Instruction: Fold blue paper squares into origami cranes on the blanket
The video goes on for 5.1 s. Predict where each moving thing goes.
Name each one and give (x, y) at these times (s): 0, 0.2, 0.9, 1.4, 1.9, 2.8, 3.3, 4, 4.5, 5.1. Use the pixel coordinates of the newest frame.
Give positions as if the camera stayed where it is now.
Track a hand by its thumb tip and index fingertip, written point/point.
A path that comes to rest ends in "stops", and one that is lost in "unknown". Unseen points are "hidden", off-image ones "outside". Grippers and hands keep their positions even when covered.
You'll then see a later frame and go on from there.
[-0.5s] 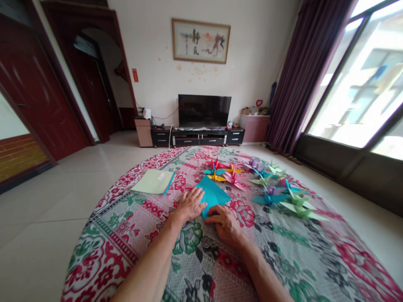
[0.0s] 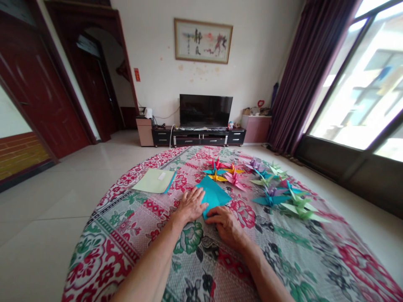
right hand: (218, 222)/(204, 224) (218, 221)/(205, 224) (218, 222)/(204, 223) (218, 222)/(204, 223) (215, 222)/(202, 218) (207, 216)/(200, 218) (205, 216)/(201, 221) (205, 215)/(200, 219) (206, 216)/(201, 215) (227, 198)/(224, 193)

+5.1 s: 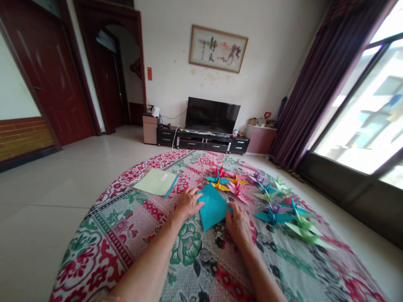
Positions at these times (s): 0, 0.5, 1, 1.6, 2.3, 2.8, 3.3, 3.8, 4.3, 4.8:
left hand: (203, 202)/(204, 195) (202, 201)/(206, 200) (203, 203)/(209, 204) (207, 202)/(211, 204) (206, 206)/(211, 200) (206, 205)/(211, 203) (213, 208)/(211, 207) (212, 209)/(214, 209) stops
right hand: (229, 210)/(226, 203) (232, 218)/(221, 212) (226, 222)/(218, 220) (218, 206)/(216, 202) (218, 203)/(216, 199) (220, 203)/(218, 198) (220, 203)/(218, 199) (220, 204)/(218, 199) (220, 203)/(218, 198) (226, 205)/(223, 200)

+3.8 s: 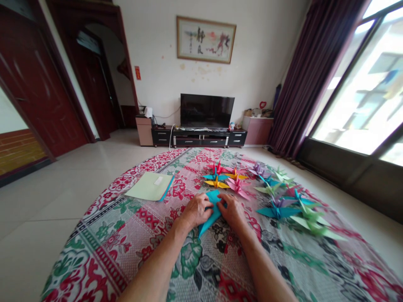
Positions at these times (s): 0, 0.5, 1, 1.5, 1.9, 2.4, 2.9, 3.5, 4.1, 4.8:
left hand: (211, 210)/(214, 209) (212, 211)/(215, 211) (212, 211)/(215, 211) (212, 211)/(215, 209) (212, 212)/(214, 210) (205, 218)/(202, 226) (211, 231)/(203, 236) (203, 240)/(212, 249) (204, 242)/(213, 252) (206, 211)/(212, 208)
right hand: (220, 203)/(217, 197) (220, 202)/(217, 197) (226, 203)/(223, 198) (227, 198)/(221, 194) (217, 208)/(211, 203) (216, 209)/(210, 203) (212, 208)/(208, 206) stops

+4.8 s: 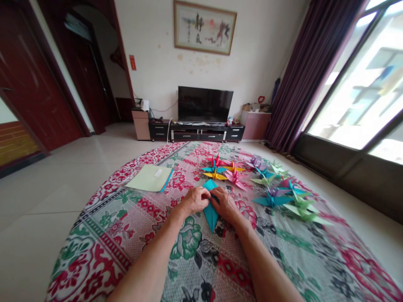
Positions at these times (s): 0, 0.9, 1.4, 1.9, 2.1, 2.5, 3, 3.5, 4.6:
left hand: (205, 200)/(210, 198) (211, 231)/(211, 236) (210, 233)/(209, 239) (209, 200)/(212, 204) (206, 194)/(211, 186) (211, 194)/(209, 189) (212, 194)/(211, 195) stops
right hand: (212, 198)/(207, 195) (212, 198)/(207, 196) (211, 200)/(207, 196) (209, 203)/(207, 195) (210, 204)/(209, 188) (209, 206)/(212, 185) (216, 207)/(212, 189) (219, 201)/(217, 193) (213, 213)/(212, 205)

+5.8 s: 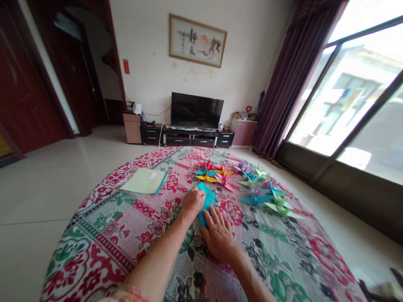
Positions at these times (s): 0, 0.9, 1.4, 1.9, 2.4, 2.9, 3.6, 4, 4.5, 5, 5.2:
blue origami paper square: (206, 200) (206, 203) (204, 202) (209, 191) (209, 186) (206, 187) (207, 182) (205, 184) stops
left hand: (204, 194)/(205, 196) (204, 195)/(205, 195) (193, 188)/(198, 185) (206, 198)/(201, 177) (194, 190)/(193, 173) (191, 193)/(198, 186) (196, 188)/(196, 188) (193, 182)/(193, 184) (195, 182)/(194, 183) (195, 184)/(195, 179) (194, 183)/(192, 172)
right hand: (204, 227)/(203, 211) (216, 196)/(212, 188) (217, 199)/(213, 195) (223, 193)/(220, 190) (224, 192)/(222, 190) (219, 198)/(216, 197) (217, 194)/(215, 195) (215, 193)/(211, 192) (214, 192)/(211, 187) (215, 192)/(213, 188) (215, 192)/(216, 180)

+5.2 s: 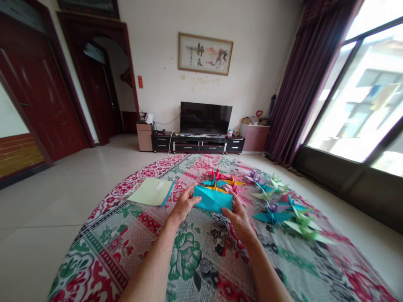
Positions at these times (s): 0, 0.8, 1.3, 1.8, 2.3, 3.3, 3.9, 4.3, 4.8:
blue origami paper square: (213, 200) (212, 204) (212, 203) (212, 204) (212, 204) (210, 210) stops
left hand: (201, 197)/(199, 183) (198, 193)/(193, 201) (198, 193)/(191, 201) (198, 193)/(191, 201) (198, 194)/(190, 202) (197, 200)/(195, 207) (197, 203)/(197, 206) (198, 204)/(196, 193) (196, 203)/(198, 207)
right hand: (223, 208)/(225, 193) (224, 205)/(219, 201) (226, 204)/(221, 201) (227, 204)/(224, 208) (226, 205)/(224, 210) (224, 208)/(221, 210) (223, 210)/(220, 212) (224, 210)/(226, 198) (220, 211)/(215, 210)

